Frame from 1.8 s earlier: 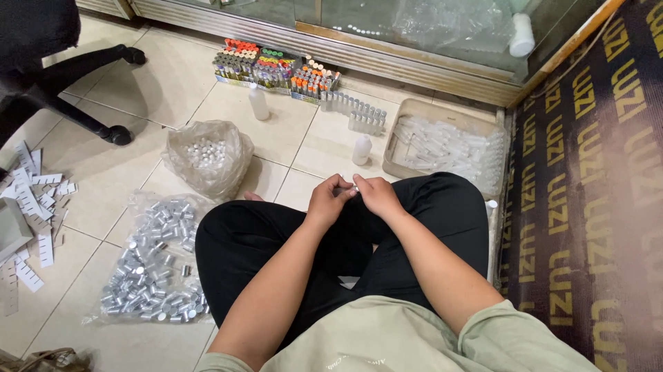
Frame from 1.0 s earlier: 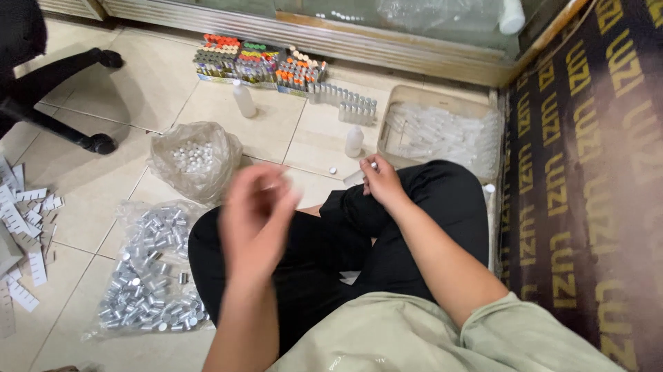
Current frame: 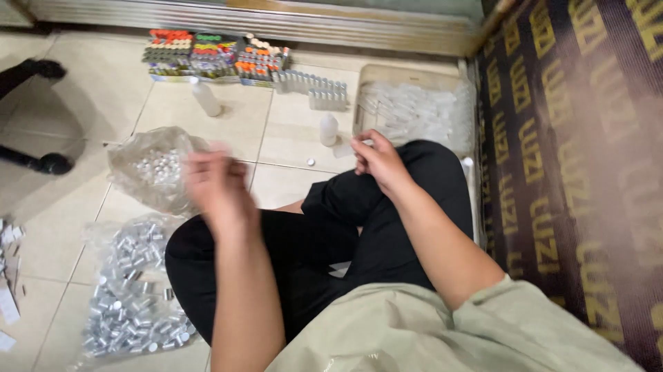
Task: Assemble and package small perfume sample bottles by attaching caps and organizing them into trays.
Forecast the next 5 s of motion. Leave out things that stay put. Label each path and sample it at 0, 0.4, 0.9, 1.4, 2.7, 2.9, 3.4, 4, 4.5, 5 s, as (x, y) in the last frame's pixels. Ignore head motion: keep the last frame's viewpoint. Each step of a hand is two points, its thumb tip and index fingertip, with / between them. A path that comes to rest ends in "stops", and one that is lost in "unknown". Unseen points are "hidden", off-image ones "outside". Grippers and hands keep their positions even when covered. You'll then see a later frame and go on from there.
clear perfume vial with silver cap: (352, 147) (423, 104) (299, 201) (466, 77) (301, 189) (358, 139) (291, 201) (289, 203) (412, 117) (301, 201)
left hand: (226, 155)/(213, 158) (251, 169)/(240, 153) (238, 159)/(281, 145) (219, 169)/(248, 153) (248, 164)/(301, 149) (242, 163)/(288, 149) (239, 169)/(296, 146) (240, 170)/(300, 152) (227, 170)/(273, 154) (250, 167)/(307, 152)
right hand: (352, 141)/(355, 141) (410, 106)/(415, 98) (294, 198)/(297, 195) (454, 83)/(457, 69) (299, 188)/(303, 183) (354, 142)/(349, 135) (289, 203)/(294, 197) (280, 201)/(291, 198) (391, 122)/(398, 114) (299, 203)/(304, 196)

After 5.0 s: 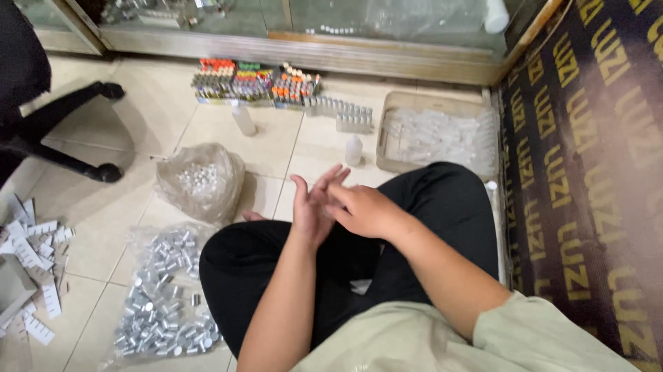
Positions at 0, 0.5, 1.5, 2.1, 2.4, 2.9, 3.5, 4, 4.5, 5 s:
clear perfume vial with silver cap: (334, 205) (325, 208) (335, 210) (329, 193) (341, 198) (325, 200) (457, 145) (355, 189) (330, 201) (433, 144)
left hand: (287, 173)/(339, 161) (283, 174)/(334, 161) (293, 176)/(343, 169) (275, 172)/(322, 162) (291, 173)/(337, 162) (275, 174)/(324, 160) (264, 175)/(303, 159) (281, 175)/(331, 160) (281, 179)/(334, 164) (261, 180)/(298, 166)
right hand: (332, 207)/(336, 201) (323, 211)/(323, 198) (326, 210)/(330, 205) (357, 183)/(362, 180) (341, 200)/(341, 195) (335, 186)/(340, 180) (424, 139)/(422, 137) (353, 189)/(352, 180) (326, 204)/(333, 200) (412, 145)/(419, 137)

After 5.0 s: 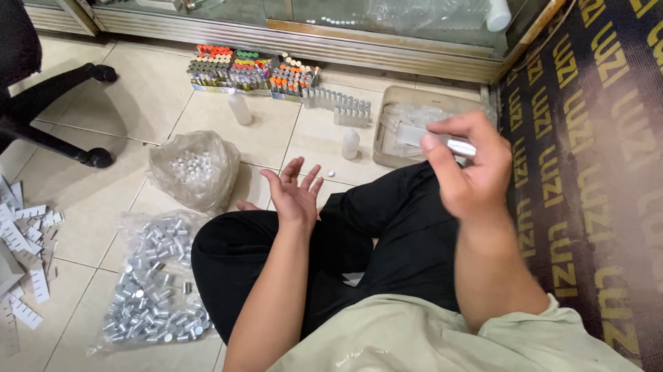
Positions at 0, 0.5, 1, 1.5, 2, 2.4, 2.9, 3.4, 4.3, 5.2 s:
clear perfume vial with silver cap: (435, 141) (340, 194) (337, 208) (383, 173) (332, 207) (392, 156) (332, 212) (371, 180) (321, 211) (329, 207)
left hand: (260, 172)/(298, 160) (277, 168)/(326, 155) (281, 173)/(333, 151) (274, 172)/(321, 157) (288, 171)/(345, 163) (273, 167)/(317, 156) (296, 172)/(343, 164) (265, 171)/(316, 153) (276, 171)/(338, 158) (288, 172)/(344, 164)
right hand: (414, 141)/(421, 133) (335, 199)/(338, 192) (324, 209)/(333, 206) (376, 178)/(375, 167) (324, 209)/(332, 205) (386, 166)/(385, 152) (329, 218)/(331, 211) (365, 182)/(376, 181) (315, 216)/(321, 210) (326, 214)/(330, 208)

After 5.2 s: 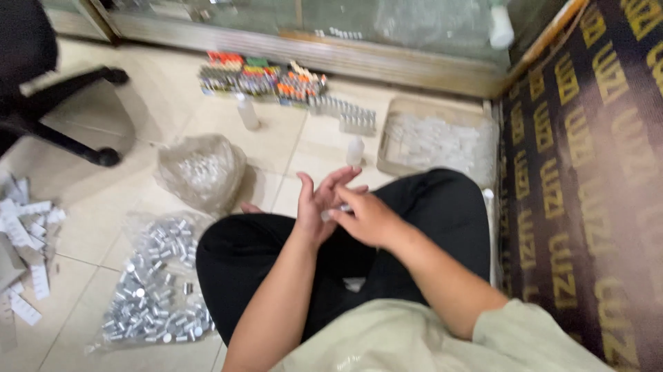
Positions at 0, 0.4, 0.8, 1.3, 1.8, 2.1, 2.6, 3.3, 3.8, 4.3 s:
clear perfume vial with silver cap: (336, 212) (422, 168) (336, 211) (327, 208) (384, 178) (336, 202) (386, 177) (352, 203) (316, 212) (405, 157)
left hand: (296, 176)/(350, 170) (278, 177)/(330, 165) (297, 174)/(355, 171) (291, 174)/(349, 166) (291, 173)/(343, 170) (286, 174)/(342, 168) (298, 174)/(351, 173) (297, 172)/(358, 172) (286, 177)/(346, 167) (284, 174)/(343, 165)
right hand: (333, 218)/(336, 212) (389, 170)/(394, 164) (335, 214)/(335, 210) (327, 208)/(332, 209) (381, 184)/(378, 173) (347, 195)/(349, 196) (385, 179)/(381, 168) (354, 207)/(347, 196) (318, 218)/(318, 205) (387, 164)/(391, 149)

